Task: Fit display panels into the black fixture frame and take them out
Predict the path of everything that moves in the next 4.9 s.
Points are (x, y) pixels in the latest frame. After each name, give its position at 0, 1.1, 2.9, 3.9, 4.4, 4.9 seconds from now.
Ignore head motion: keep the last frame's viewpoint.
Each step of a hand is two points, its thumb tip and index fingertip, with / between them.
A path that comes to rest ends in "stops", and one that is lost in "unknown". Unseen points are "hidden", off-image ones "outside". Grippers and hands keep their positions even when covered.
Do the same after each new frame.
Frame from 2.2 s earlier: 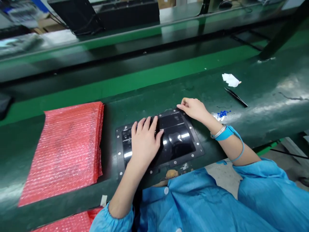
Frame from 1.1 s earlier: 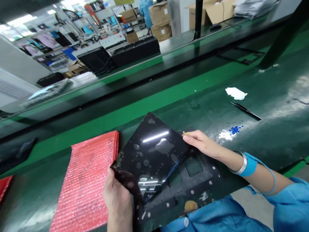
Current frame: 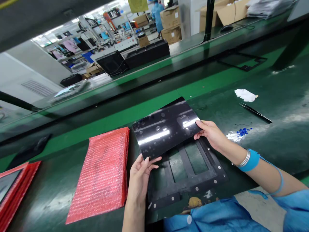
glossy black display panel: (167, 129) (131, 112) stops
glossy black display panel: hidden hidden (104, 167) (114, 165) (119, 164) (116, 159)
red bubble wrap sheet: (100, 173) (100, 173) outside outside outside outside
thin black plastic bezel: (242, 61) (242, 61) (242, 61) (242, 61) (207, 120) (187, 153)
left hand: (149, 157)/(147, 152) (118, 107)/(109, 102) (113, 206)/(103, 205) unknown
right hand: (194, 120)/(195, 130) (189, 127)/(184, 126) unknown

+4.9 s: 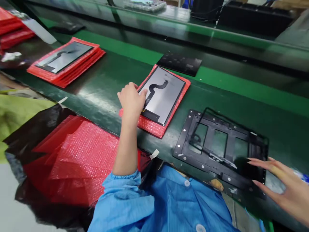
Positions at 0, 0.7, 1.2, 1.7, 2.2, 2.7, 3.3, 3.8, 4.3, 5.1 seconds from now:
glossy black display panel: (159, 95) (169, 107) (213, 138) (304, 115) (234, 151) (232, 150) (234, 150) (234, 151) (220, 145) (210, 140)
thin black plastic bezel: (229, 142) (222, 146) (262, 148) (262, 148) hidden hidden hidden hidden hidden hidden
left hand: (145, 91)/(140, 90) (154, 124)/(145, 108) (211, 151)/(202, 129) (190, 130)/(190, 114) (195, 140)/(196, 122) (195, 142)/(197, 124) (197, 146)/(200, 129) (197, 146)/(200, 129) (195, 142)/(201, 128) (247, 176)/(252, 165)
right hand: (256, 180)/(251, 165) (242, 176)/(234, 160) (232, 179)/(214, 164) outside (257, 146)/(261, 144) (255, 144)/(260, 143) (253, 143)/(260, 142) (255, 141)/(259, 143) (266, 134)/(274, 144) (251, 130)/(265, 137)

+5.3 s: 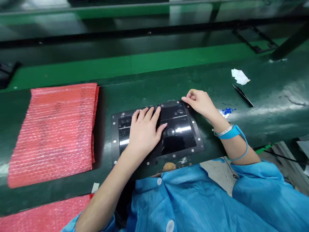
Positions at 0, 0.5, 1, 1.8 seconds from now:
glossy black display panel: (157, 132) (157, 129) (149, 127) (145, 95)
left hand: (166, 124)/(161, 109) (151, 113)/(147, 106) (98, 111)/(104, 117) (104, 108)/(110, 108)
right hand: (182, 99)/(188, 102) (178, 94)/(189, 106) (175, 93)/(180, 105) (182, 89)/(179, 105)

